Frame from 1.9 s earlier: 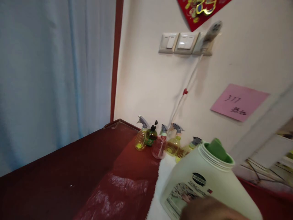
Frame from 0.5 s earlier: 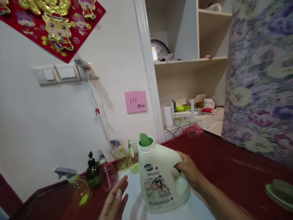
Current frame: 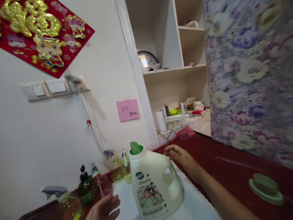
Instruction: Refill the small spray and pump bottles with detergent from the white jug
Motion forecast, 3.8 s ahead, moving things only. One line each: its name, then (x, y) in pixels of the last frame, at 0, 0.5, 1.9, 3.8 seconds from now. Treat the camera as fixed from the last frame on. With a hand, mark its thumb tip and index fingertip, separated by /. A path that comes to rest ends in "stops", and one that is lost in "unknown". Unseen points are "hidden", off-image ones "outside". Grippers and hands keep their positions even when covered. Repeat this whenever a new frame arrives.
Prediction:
yellow-green ribbed spray bottle: (128, 175) (128, 175) (128, 175) outside
grey and pale green trigger spray head: (124, 156) (124, 156) (124, 156) outside
right hand: (170, 153)/(167, 154) (150, 120)/(151, 139) (166, 170)/(165, 170) outside

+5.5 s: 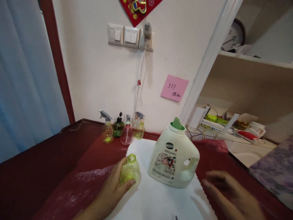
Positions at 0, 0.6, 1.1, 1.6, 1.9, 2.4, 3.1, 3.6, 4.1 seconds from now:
white detergent jug: (173, 157) (171, 161) (175, 170) (166, 168) (165, 165) (165, 162) (165, 161) stops
left hand: (130, 177)/(127, 159) (131, 182)/(128, 160) (132, 183)/(130, 160) stops
right hand: (206, 175)/(206, 168) (187, 151)/(191, 147) (183, 169)/(185, 154) (175, 176)/(177, 156) (176, 171)/(178, 153) (178, 169)/(178, 152) (178, 167)/(179, 152) (178, 166)/(177, 149) (176, 168)/(176, 150)

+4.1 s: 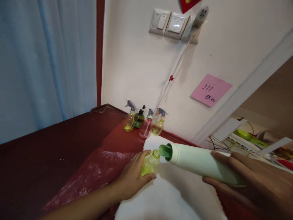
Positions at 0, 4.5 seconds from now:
white detergent jug: (204, 164) (220, 165)
right hand: (212, 177)/(213, 158) (226, 183)/(228, 161)

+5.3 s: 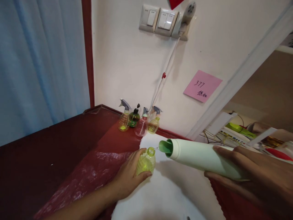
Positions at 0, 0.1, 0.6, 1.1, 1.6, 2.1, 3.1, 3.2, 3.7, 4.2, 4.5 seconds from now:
white detergent jug: (207, 159) (205, 160) (204, 152) (181, 143) (183, 145) stops
grey and pale green trigger spray head: hidden hidden outside outside outside outside (265, 170) (277, 160) (224, 117) (180, 132) (160, 150)
left hand: (148, 171)/(146, 150) (149, 171)/(146, 150) (147, 169)/(144, 149) (147, 165)/(143, 147) (148, 165)/(143, 146) (151, 168)/(143, 145) (148, 171)/(142, 147) (147, 173)/(143, 149) (146, 178)/(145, 151) (147, 179)/(146, 150) (145, 178)/(147, 150)
right hand: (219, 170)/(218, 153) (215, 171)/(216, 154) (214, 147)/(221, 140) (198, 141)/(200, 140) (218, 161)/(222, 155) outside/(203, 217) unknown

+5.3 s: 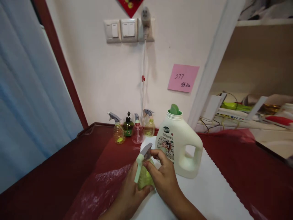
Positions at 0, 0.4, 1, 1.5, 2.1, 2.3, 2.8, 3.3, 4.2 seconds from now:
yellow-green ribbed spray bottle: (146, 176) (146, 175) (149, 174) (149, 176) (150, 175) (152, 176) (149, 176) (145, 179) (143, 179)
grey and pale green trigger spray head: (144, 154) (141, 152) (140, 152) (142, 153) (139, 150) (141, 148) (143, 149) stops
left hand: (150, 182)/(143, 157) (146, 178)/(145, 159) (148, 165)/(145, 153) (147, 159)/(143, 151) (146, 156)/(146, 151) (148, 157)/(148, 153) (156, 158)/(151, 150) (156, 162)/(154, 150) (149, 159)/(153, 151)
right hand: (146, 162)/(147, 157) (146, 160)/(147, 154) (145, 162)/(148, 156) (150, 161)/(149, 157) (148, 151)/(146, 140) (142, 151)/(144, 153) (144, 152)/(147, 156) stops

